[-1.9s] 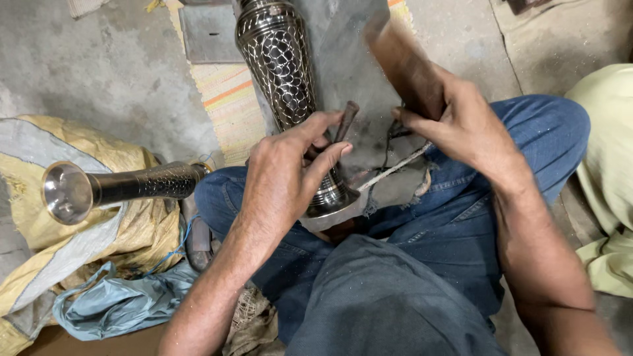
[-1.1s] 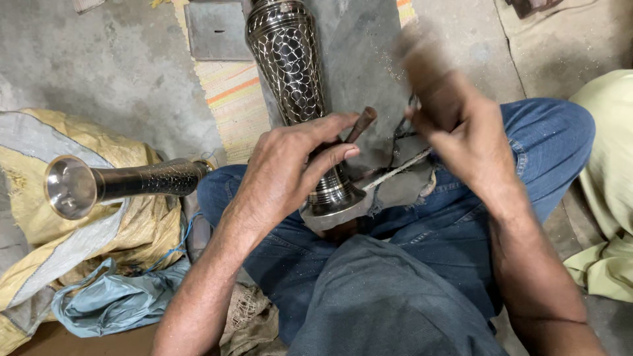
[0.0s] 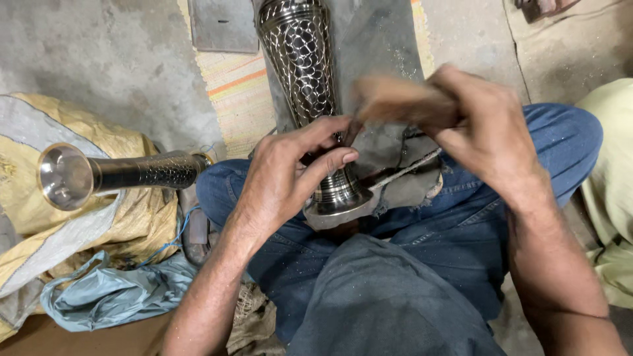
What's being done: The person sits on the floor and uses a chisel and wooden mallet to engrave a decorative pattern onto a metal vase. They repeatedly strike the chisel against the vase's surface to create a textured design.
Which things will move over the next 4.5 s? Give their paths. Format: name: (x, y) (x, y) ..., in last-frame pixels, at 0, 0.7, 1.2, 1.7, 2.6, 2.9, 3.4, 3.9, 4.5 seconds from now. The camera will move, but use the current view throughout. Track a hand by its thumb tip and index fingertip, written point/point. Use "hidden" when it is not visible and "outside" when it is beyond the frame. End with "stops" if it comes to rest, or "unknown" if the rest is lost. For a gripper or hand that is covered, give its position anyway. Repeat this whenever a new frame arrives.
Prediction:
metal chisel: (350, 135) (339, 135) (330, 142) (312, 126) (322, 134) (318, 130) (289, 121) (288, 128) (275, 140)
wooden mallet: (405, 102) (435, 76) (383, 103) (362, 55) (397, 96) (393, 74) (330, 50) (309, 56) (344, 156)
left hand: (356, 159)/(350, 121) (335, 160)/(337, 124) (327, 161)/(331, 128) (314, 148)/(304, 116) (313, 155)/(316, 123) (309, 149)/(311, 119) (287, 140)/(279, 110) (296, 149)/(290, 121) (279, 149)/(280, 138)
right hand: (418, 114)/(426, 100) (413, 110)/(433, 96) (407, 106)/(421, 88) (372, 81)/(386, 51) (406, 113)/(412, 84) (402, 88)/(405, 61) (358, 82)/(355, 44) (344, 72)/(340, 41) (359, 157)/(369, 128)

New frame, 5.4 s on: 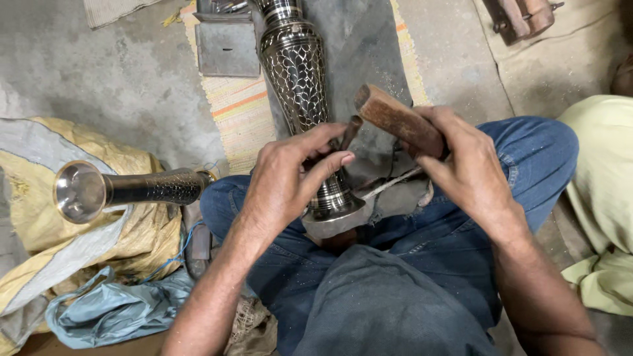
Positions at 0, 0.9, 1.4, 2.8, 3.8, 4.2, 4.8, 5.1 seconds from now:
metal chisel: (347, 136) (62, 84) (73, 90) (71, 84) (67, 101) (62, 92) (74, 95) (59, 95)
wooden mallet: (401, 121) (121, 51) (157, 49) (87, 31) (96, 63) (83, 24) (74, 26) (64, 43)
left hand: (351, 159)/(350, 128) (60, 101)/(63, 77) (68, 114)/(81, 86) (69, 103)/(69, 76) (61, 115)/(69, 88) (60, 114)/(63, 86) (75, 112)/(76, 89) (64, 111)/(68, 93)
right hand: (414, 153)/(415, 110) (137, 59)/(124, 16) (172, 81)/(164, 60) (104, 35)/(94, 10) (121, 64)/(89, 27) (91, 40)/(77, 17) (101, 40)/(75, 5) (83, 36)/outside

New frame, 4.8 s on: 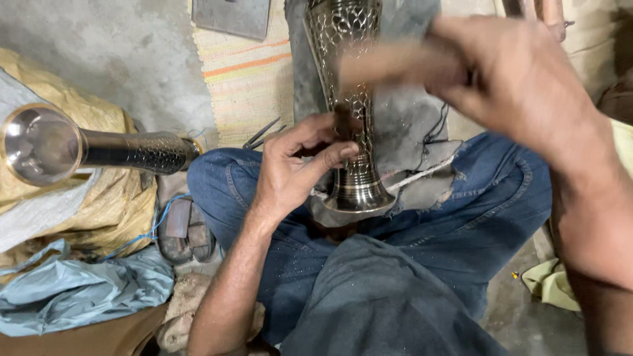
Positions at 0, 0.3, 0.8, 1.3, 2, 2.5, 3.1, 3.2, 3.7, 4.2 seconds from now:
metal chisel: (342, 127) (331, 125) (338, 132) (297, 99) (430, 133) (394, 129) (393, 134) (406, 134) (378, 129) (375, 132)
wooden mallet: (404, 64) (365, 74) (384, 77) (374, 196) (483, 108) (459, 85) (461, 86) (449, 110) (470, 105) (453, 79)
left hand: (345, 147)/(340, 119) (340, 146)/(337, 124) (333, 155)/(339, 136) (313, 112)/(306, 87) (428, 160)/(424, 124) (396, 157)/(386, 121) (392, 162)/(383, 124) (405, 161)/(402, 124) (372, 157)/(376, 127) (370, 157)/(370, 121)
right hand: (432, 87)/(440, 51) (402, 75)/(387, 28) (421, 87)/(421, 58) (400, 199)/(396, 172) (496, 147)/(505, 103) (450, 130)/(463, 108) (450, 124)/(462, 99) (464, 125)/(473, 102) (461, 122)/(478, 101) (456, 101)/(469, 92)

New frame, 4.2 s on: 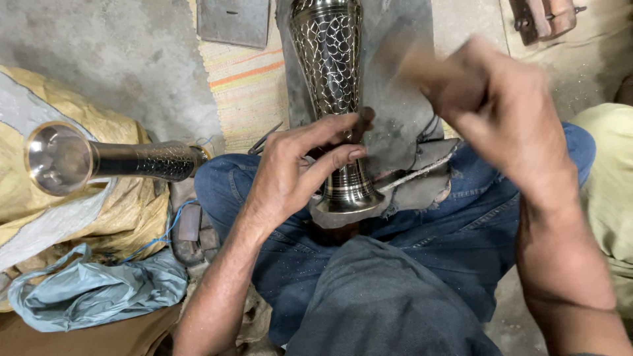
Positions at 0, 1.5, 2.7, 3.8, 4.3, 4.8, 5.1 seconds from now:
metal chisel: (358, 130) (309, 112) (395, 129) (382, 132) (373, 140) (350, 133) (364, 136)
wooden mallet: (433, 74) (371, 202) (460, 67) (463, 116) (429, 111) (405, 70) (426, 99)
left hand: (354, 154)/(354, 120) (324, 132)/(319, 105) (395, 154)/(391, 120) (384, 158)/(385, 123) (374, 161)/(374, 124) (354, 153)/(345, 128) (360, 159)/(364, 124)
right hand: (438, 95)/(449, 85) (402, 211)/(398, 186) (448, 121)/(468, 107) (444, 137)/(460, 116) (444, 113)/(468, 107) (424, 109)/(439, 77) (437, 116)/(454, 96)

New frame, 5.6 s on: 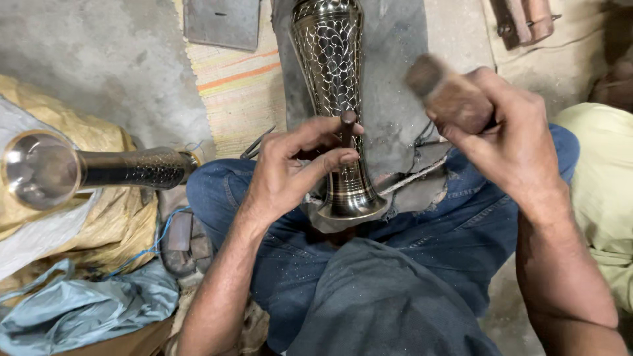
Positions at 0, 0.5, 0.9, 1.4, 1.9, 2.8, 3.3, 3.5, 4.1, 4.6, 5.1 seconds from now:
metal chisel: (346, 132) (348, 138) (338, 135) (342, 144) (310, 130) (414, 147) (405, 136) (406, 131) (390, 135) (383, 134) (380, 136)
wooden mallet: (450, 95) (441, 77) (413, 53) (385, 103) (399, 152) (454, 125) (472, 90) (460, 72) (450, 79) (463, 98) (462, 98)
left hand: (342, 156)/(346, 126) (339, 162)/(344, 131) (341, 160)/(334, 127) (342, 165)/(345, 140) (316, 146)/(319, 135) (414, 173)/(410, 132) (401, 160)/(398, 129) (409, 153)/(400, 117) (387, 164)/(377, 128) (382, 160)/(376, 127) (377, 160)/(376, 125)
right hand: (445, 128)/(459, 104) (438, 116)/(441, 80) (420, 95)/(420, 58) (421, 112)/(426, 73) (435, 157)/(450, 140) (461, 153)/(472, 120) (454, 138)/(464, 117) (452, 126)/(461, 109) (446, 129)/(442, 102) (457, 125)/(475, 110) (450, 126)/(471, 108)

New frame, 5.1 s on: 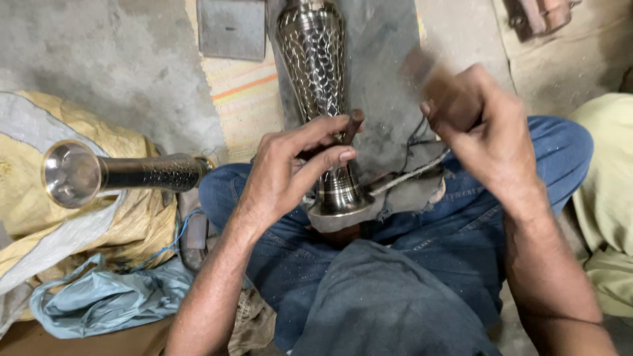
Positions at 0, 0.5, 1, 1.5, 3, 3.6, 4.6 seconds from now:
metal chisel: (351, 130) (351, 129) (324, 136) (341, 142) hidden hidden hidden
wooden mallet: (441, 89) (408, 93) (356, 91) (392, 87) hidden hidden hidden
engraved black metal vase: (319, 94) (319, 94) (319, 94) (319, 94) (91, 64) (106, 67) (106, 67)
engraved black metal vase: (135, 172) (135, 172) (135, 172) (135, 172) (135, 172) (135, 172) (330, 92)
left hand: (348, 153)/(349, 119) (347, 157)/(345, 123) (330, 157)/(322, 130) (335, 168)/(338, 140) outside (122, 104)/(121, 94) (329, 167)/(371, 132)
right hand: (431, 118)/(451, 99) (421, 120)/(438, 106) (399, 97)/(395, 59) (417, 111)/(419, 83) (420, 94)/(404, 74) (420, 101)/(411, 80) (406, 105)/(401, 76)

